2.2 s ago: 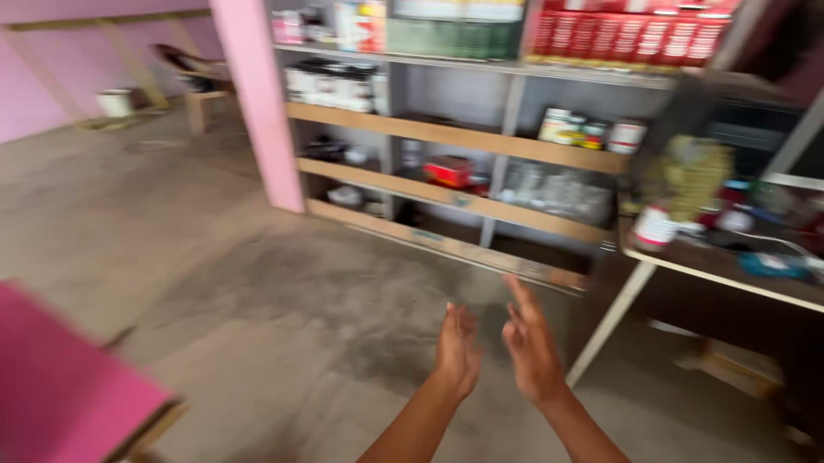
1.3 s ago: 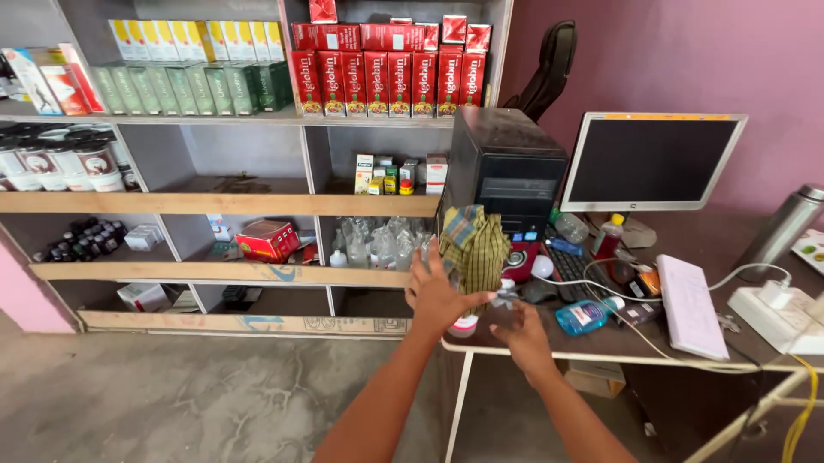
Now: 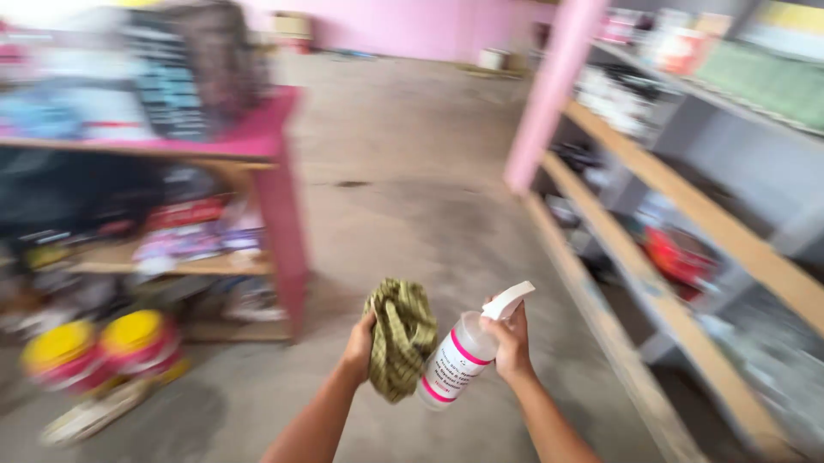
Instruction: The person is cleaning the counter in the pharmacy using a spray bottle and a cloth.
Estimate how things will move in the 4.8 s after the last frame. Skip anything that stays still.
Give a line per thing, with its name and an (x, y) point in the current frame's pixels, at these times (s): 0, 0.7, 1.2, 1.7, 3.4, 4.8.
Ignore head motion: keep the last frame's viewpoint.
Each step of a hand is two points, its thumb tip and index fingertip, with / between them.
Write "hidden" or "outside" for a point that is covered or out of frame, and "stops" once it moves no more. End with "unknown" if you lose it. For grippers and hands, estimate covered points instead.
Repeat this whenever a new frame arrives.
green checked cloth: (400, 337) outside outside outside hidden hidden
spray bottle with pink and white label: (461, 354) outside outside hidden hidden hidden
left hand: (377, 306)/(404, 307) outside outside unknown
right hand: (484, 320)/(498, 294) outside outside unknown

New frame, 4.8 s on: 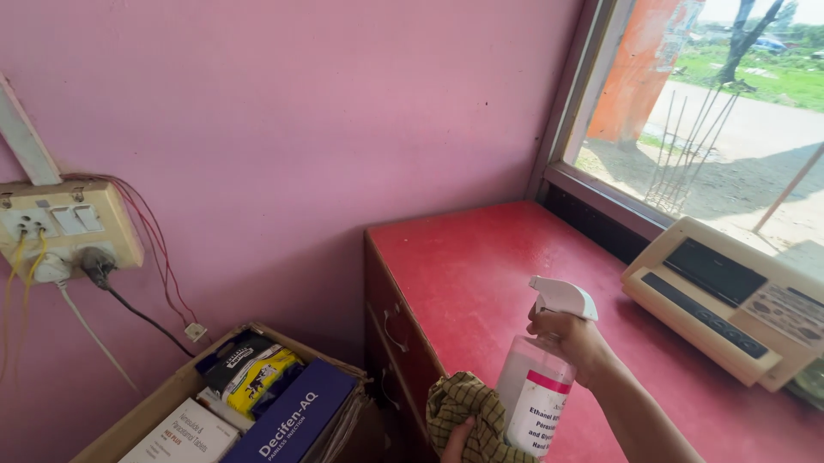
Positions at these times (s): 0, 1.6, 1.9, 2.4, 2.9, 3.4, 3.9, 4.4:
green checked cloth: (469, 418) hidden hidden hidden outside outside outside hidden
spray bottle with pink and white label: (538, 383) outside outside outside hidden hidden hidden hidden
right hand: (536, 325)/(536, 319) outside outside outside unknown

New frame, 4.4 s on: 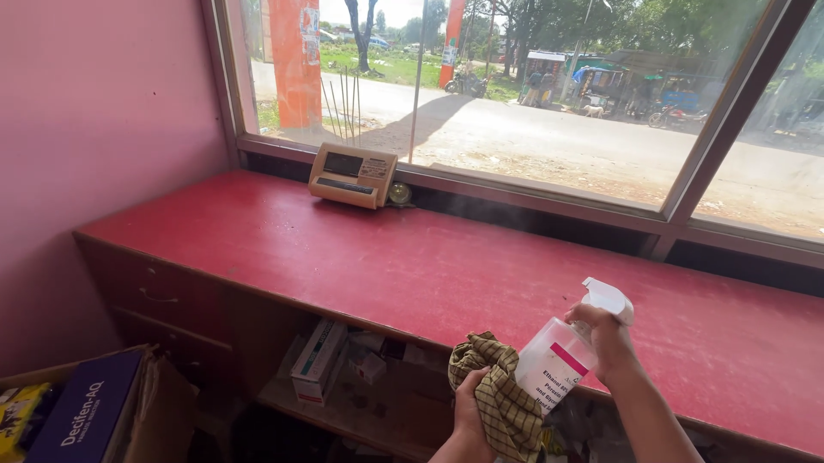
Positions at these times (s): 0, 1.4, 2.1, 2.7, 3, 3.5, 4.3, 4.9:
green checked cloth: (496, 392) outside outside (680, 414) (739, 410) outside outside outside
spray bottle with pink and white label: (559, 356) outside (812, 443) (748, 368) (777, 363) outside outside outside
left hand: (485, 370)/(514, 376) outside (665, 451)/(677, 444) (660, 397)/(674, 390) (723, 391)/(764, 388) outside outside outside
right hand: (571, 315)/(578, 312) outside (808, 386)/(795, 369) (741, 322)/(735, 316) (775, 317)/(766, 309) outside outside outside

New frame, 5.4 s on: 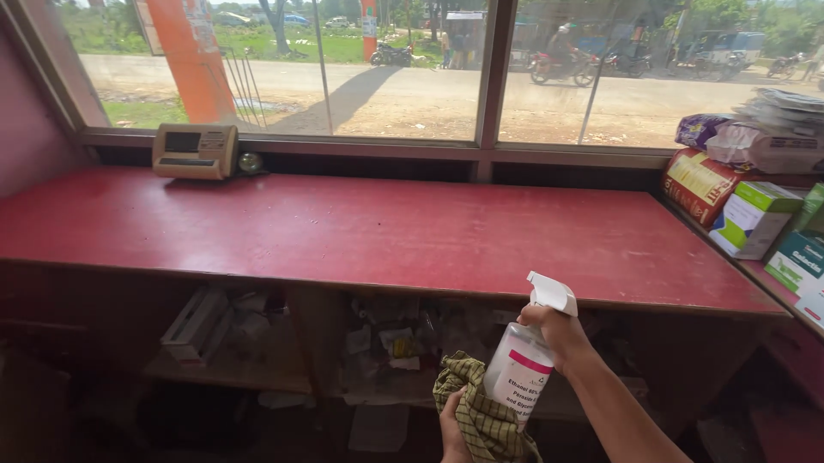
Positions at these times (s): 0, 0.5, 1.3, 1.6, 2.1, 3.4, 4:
green checked cloth: (479, 409) (468, 414) (442, 409) (499, 421) (619, 427) (668, 434) (603, 425)
spray bottle with pink and white label: (521, 364) (508, 363) (483, 367) (559, 390) (716, 406) (766, 432) (647, 417)
left hand: (465, 387)/(496, 382) (453, 393)/(492, 383) (429, 394)/(443, 385) (489, 404)/(504, 399) (606, 411)/(623, 409) (654, 408)/(681, 417) (599, 403)/(590, 402)
right hand: (526, 315)/(528, 309) (506, 312)/(503, 295) (478, 320)/(476, 311) (565, 341)/(563, 331) (724, 359)/(716, 347) (753, 389)/(753, 371) (625, 394)/(645, 383)

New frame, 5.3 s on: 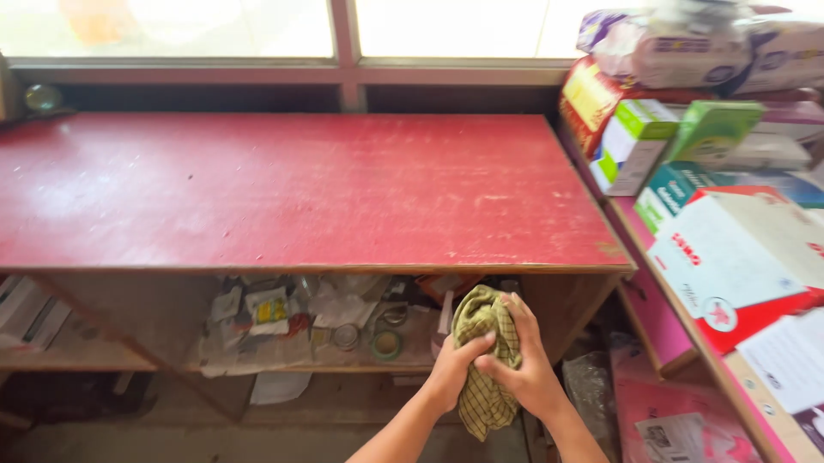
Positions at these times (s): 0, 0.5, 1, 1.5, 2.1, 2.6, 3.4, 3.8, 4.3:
green checked cloth: (487, 358) (581, 250) (435, 256) (396, 218) (444, 161) (455, 140) (264, 227) (374, 141) (266, 157)
left hand: (486, 334)/(494, 320) (435, 228)/(427, 210) (417, 188)/(414, 172) (414, 162)/(411, 151) (419, 129)/(416, 121) (410, 110)/(406, 103) (223, 153)/(220, 148) (157, 190)/(157, 185) (121, 146)/(120, 140)
right hand: (490, 344)/(508, 298) (548, 225)/(586, 195) (412, 249)/(448, 209) (379, 197)/(392, 167) (416, 162)/(439, 137) (427, 136)/(449, 120) (253, 251)/(250, 217) (320, 150)/(349, 130) (249, 170)/(256, 151)

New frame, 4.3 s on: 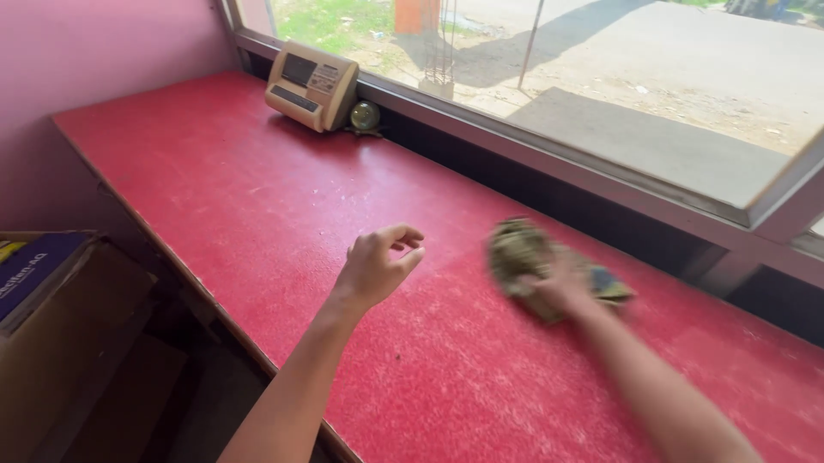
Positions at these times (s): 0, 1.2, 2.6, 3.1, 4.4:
green checked cloth: (541, 270) (555, 249) outside (389, 264) (300, 181)
left hand: (424, 247)/(425, 236) (360, 209)/(362, 202) (118, 366)/(129, 345) (194, 265)/(195, 238) (213, 139)/(212, 124)
right hand: (518, 285)/(535, 259) (524, 249)/(566, 232) outside (405, 243)/(451, 197) (284, 220)/(292, 193)

